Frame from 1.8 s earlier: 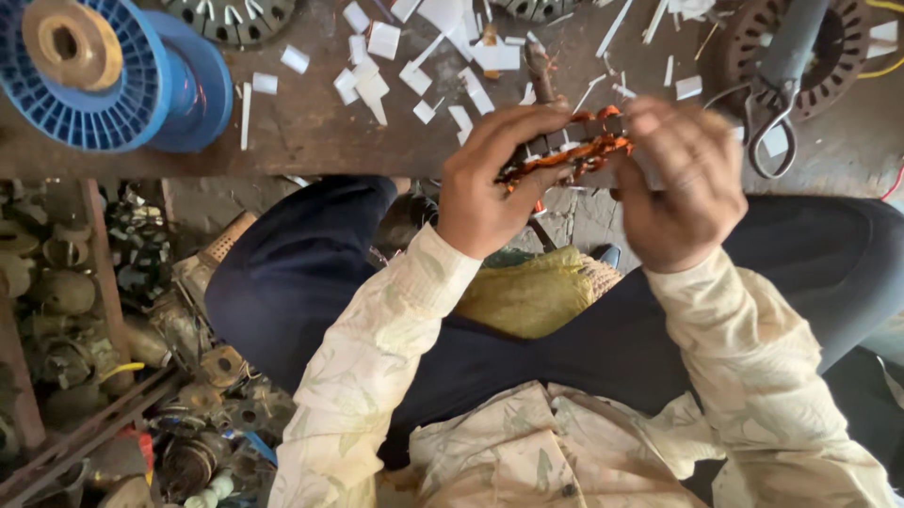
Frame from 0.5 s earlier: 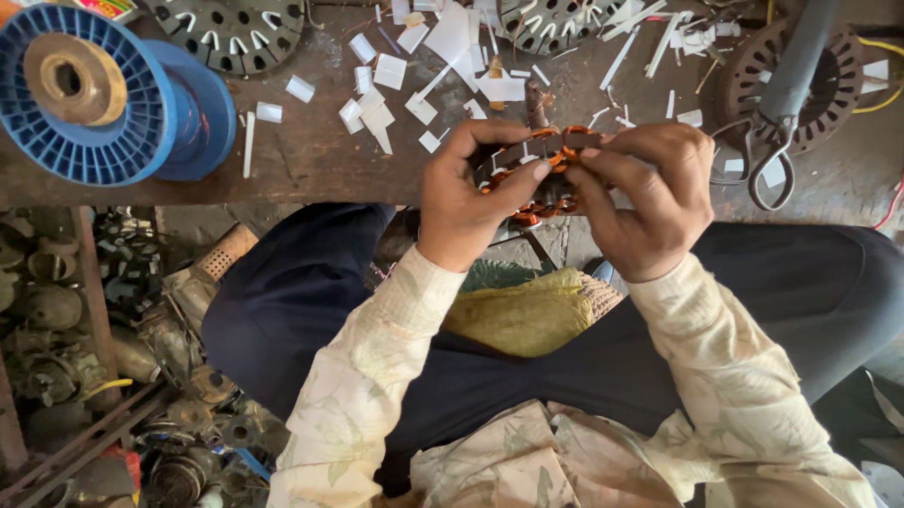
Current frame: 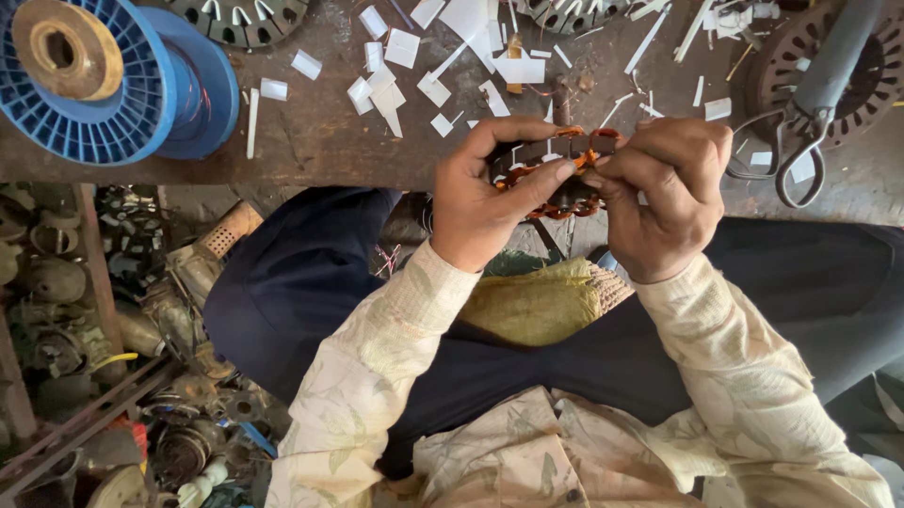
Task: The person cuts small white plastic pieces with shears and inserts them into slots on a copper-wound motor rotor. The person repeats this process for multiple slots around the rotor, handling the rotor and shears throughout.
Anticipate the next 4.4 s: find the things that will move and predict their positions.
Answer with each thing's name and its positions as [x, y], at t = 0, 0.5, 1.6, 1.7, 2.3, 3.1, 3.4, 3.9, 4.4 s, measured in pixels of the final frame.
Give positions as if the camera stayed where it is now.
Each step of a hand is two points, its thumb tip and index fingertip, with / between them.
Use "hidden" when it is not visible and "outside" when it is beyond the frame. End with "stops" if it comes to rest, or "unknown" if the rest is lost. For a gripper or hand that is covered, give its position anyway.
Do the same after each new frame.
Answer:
copper-wound motor rotor: [562, 172] [577, 168] [587, 149] stops
large metal shears: [811, 104] [811, 104] [811, 104] [811, 104] [831, 96] [893, 134] [772, 254] [482, 250] [483, 236]
small white plastic piece: hidden hidden [494, 155] [494, 155] [494, 155] [455, 117] [438, 101] [446, 153] [440, 158]
left hand: [564, 171]/[547, 132] [572, 174]/[573, 156] [454, 99]/[436, 80] [421, 81]/[405, 69] [513, 37]/outside [493, 157]/[481, 143] [440, 125]/[431, 94] [449, 173]/[428, 129] [444, 178]/[425, 136]
right hand: [583, 163]/[608, 161] [588, 171]/[613, 161] [765, 139]/[811, 93] [797, 132]/[832, 92] [783, 139]/[855, 85] [860, 146]/[861, 139] [746, 275]/[727, 219] [487, 327]/[476, 260] [482, 303]/[475, 255]

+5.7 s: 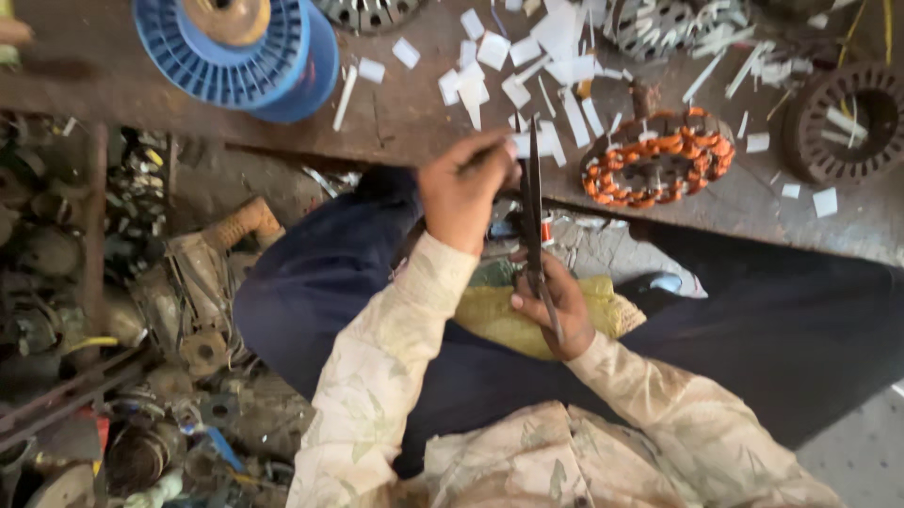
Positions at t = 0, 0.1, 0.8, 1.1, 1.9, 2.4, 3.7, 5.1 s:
large metal shears: [534, 237] [536, 232] [534, 233] [534, 233] [532, 235] [530, 236] [843, 156] [843, 156]
small white plastic piece: [520, 144] [522, 149] [519, 157] [518, 159] [512, 157] [508, 158] [657, 209] [691, 254]
left hand: [506, 149]/[505, 132] [513, 154]/[511, 139] [514, 162]/[512, 150] [512, 161]/[510, 149] [506, 161]/[501, 147] [505, 162]/[501, 147] [650, 213]/[648, 196] [677, 242]/[674, 230]
right hand: [513, 301]/[514, 255] [514, 297]/[516, 253] [517, 293]/[514, 253] [513, 291]/[512, 253] [515, 300]/[511, 255] [515, 298]/[511, 258] [721, 214]/[742, 170] [694, 265]/[728, 238]

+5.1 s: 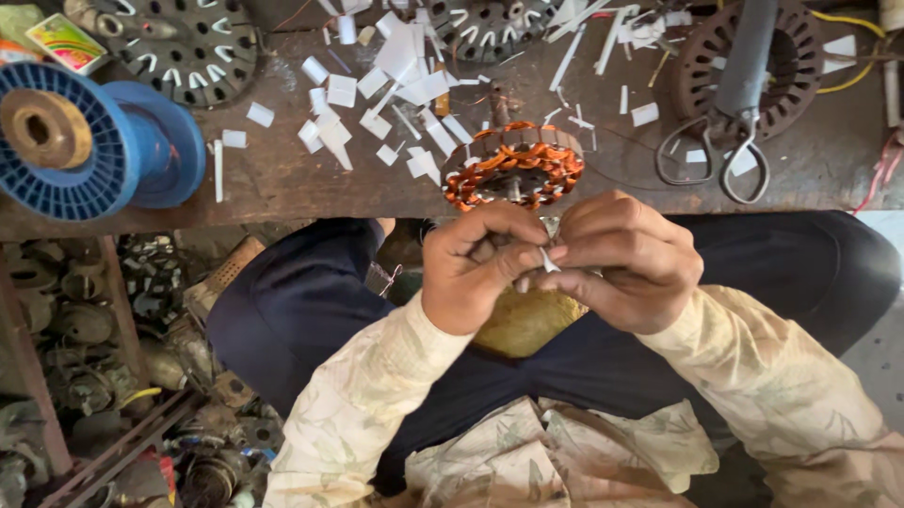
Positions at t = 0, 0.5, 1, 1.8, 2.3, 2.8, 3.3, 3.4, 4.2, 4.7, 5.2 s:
copper-wound motor rotor: [514, 169] [514, 169] [514, 169] [516, 169] [539, 189] [547, 207] [551, 208] [551, 208] [554, 207] [556, 206] [562, 206]
small white plastic piece: [548, 260] [537, 233] [513, 242] [587, 173] [567, 203] [556, 227] [560, 230] [560, 230] [562, 231] [558, 229] [566, 226]
left hand: [534, 249]/[535, 235] [531, 247]/[521, 218] [501, 234]/[495, 228] [501, 179]/[463, 124] [524, 214]/[507, 171] [542, 245]/[526, 196] [545, 238]/[531, 197] [545, 237]/[530, 196] [547, 239]/[531, 197] [551, 239]/[533, 196] [559, 242]/[542, 200]
right hand: [544, 274]/[561, 246] [549, 233]/[548, 225] [528, 253]/[532, 232] [596, 171]/[611, 152] [585, 201]/[580, 197] [575, 230]/[562, 233] [576, 226]/[567, 237] [575, 227]/[569, 236] [579, 229]/[580, 233] [575, 228]/[567, 233] [580, 229]/[573, 228]

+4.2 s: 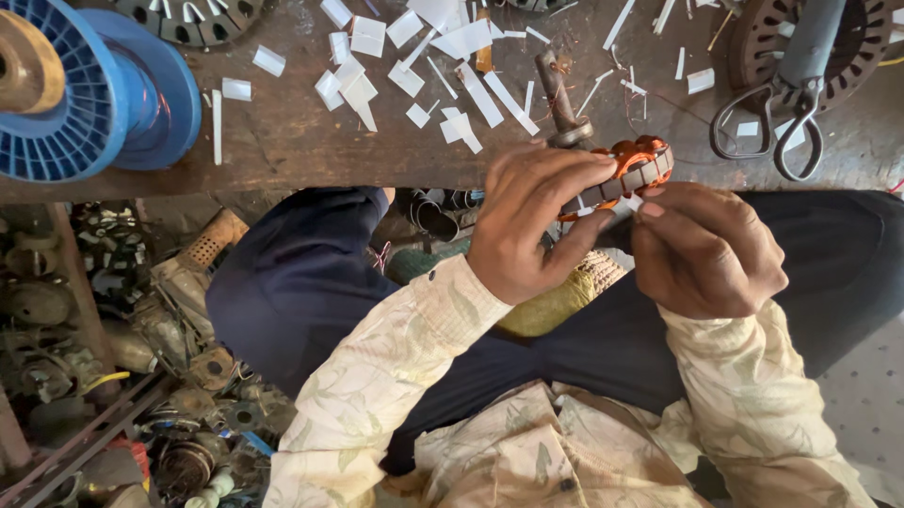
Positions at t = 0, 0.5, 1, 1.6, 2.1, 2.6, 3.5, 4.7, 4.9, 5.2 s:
copper-wound motor rotor: [607, 179] [610, 178] [617, 178] [608, 174] [596, 181] [603, 192] [600, 200] [561, 180] stops
small white plastic piece: [627, 205] [629, 202] [638, 199] [629, 189] [616, 194] [623, 192] [620, 198] [547, 183] [548, 187] [552, 193]
left hand: [606, 214]/[603, 165] [610, 214]/[607, 164] [619, 218]/[618, 168] [607, 206]/[609, 155] [615, 214]/[601, 160] [609, 210]/[604, 177] [606, 238]/[614, 174] [573, 211]/[564, 148] [575, 216]/[564, 153] [579, 221]/[569, 156]
right hand: [644, 203]/[654, 207] [646, 201]/[644, 206] [652, 202]/[650, 201] [626, 207]/[639, 190] [614, 201]/[642, 171] [623, 199]/[654, 195] [608, 209]/[629, 209] [591, 186]/[627, 177] [593, 188]/[630, 180] [595, 201]/[624, 184]

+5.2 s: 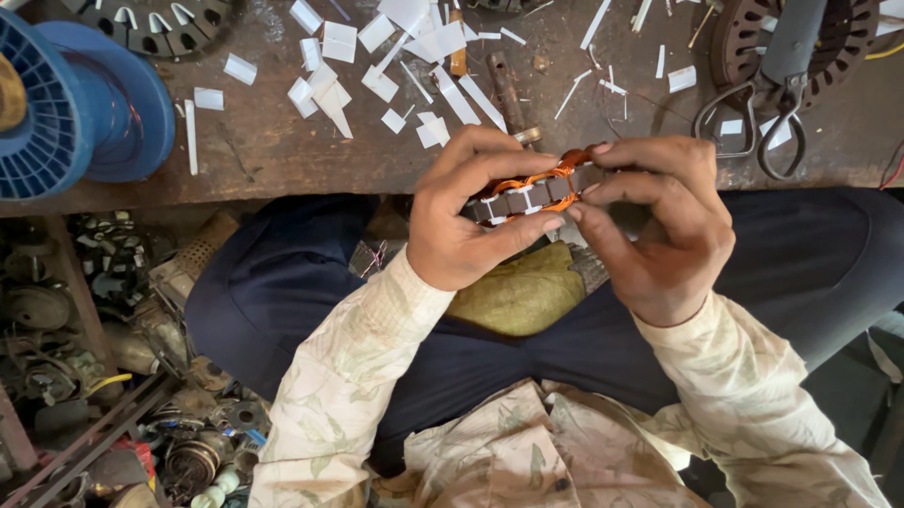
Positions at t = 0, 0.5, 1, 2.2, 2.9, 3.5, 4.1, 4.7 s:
copper-wound motor rotor: [534, 190] [526, 187] [537, 187] [530, 154] stops
small white plastic piece: [525, 199] [520, 190] [530, 191] [502, 134] [500, 131] hidden hidden hidden
small white plastic piece: [431, 133] [431, 133] [431, 133] [431, 133] [431, 133] [431, 133] [431, 133] [392, 134]
left hand: [554, 227]/[541, 162] [548, 217]/[537, 152] [557, 220]/[543, 154] [528, 153]/[519, 101] [531, 147]/[515, 91] [524, 155]/[528, 143] [415, 91]/[392, 70] [439, 137]/[420, 121]
right hand: [570, 207]/[596, 190] [565, 189]/[587, 192] [571, 200]/[593, 184] [553, 183]/[585, 128] [555, 143]/[566, 135] [553, 147]/[570, 140] [620, 127]/[639, 107] [742, 124]/[811, 78]

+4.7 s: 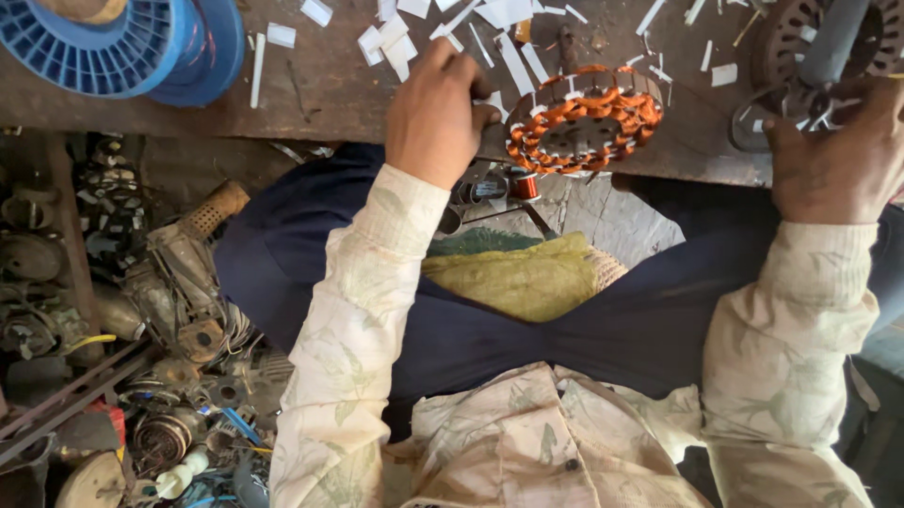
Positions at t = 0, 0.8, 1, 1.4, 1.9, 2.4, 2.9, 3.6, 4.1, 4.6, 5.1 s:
large metal shears: [816, 78] [516, 238] [485, 209] [476, 188] [480, 184] [482, 182] [479, 186] [484, 184] [871, 117] [841, 55] [865, 35]
small white plastic piece: [460, 90] [408, 80] [414, 88] [440, 106] [441, 108] [435, 107] [442, 105] [443, 107] [444, 92] [511, 97] [660, 101]
left hand: [487, 110]/[473, 91] [406, 92]/[390, 67] [408, 101]/[402, 73] [437, 113]/[428, 95] [439, 112]/[433, 97] [435, 110]/[431, 94] [440, 111]/[437, 87] [441, 113]/[439, 93] [436, 108]/[428, 93] [498, 105]/[495, 84] [641, 115]/[643, 81]
right hand: [771, 128]/[840, 89] [524, 313]/[505, 248] [488, 283]/[469, 232] [461, 264]/[460, 215] [466, 256]/[462, 216] [465, 253]/[462, 215] [464, 261]/[460, 217] [469, 255]/[464, 217] [792, 157]/[898, 109] [826, 97]/[853, 62] [672, 101]/[689, 89]

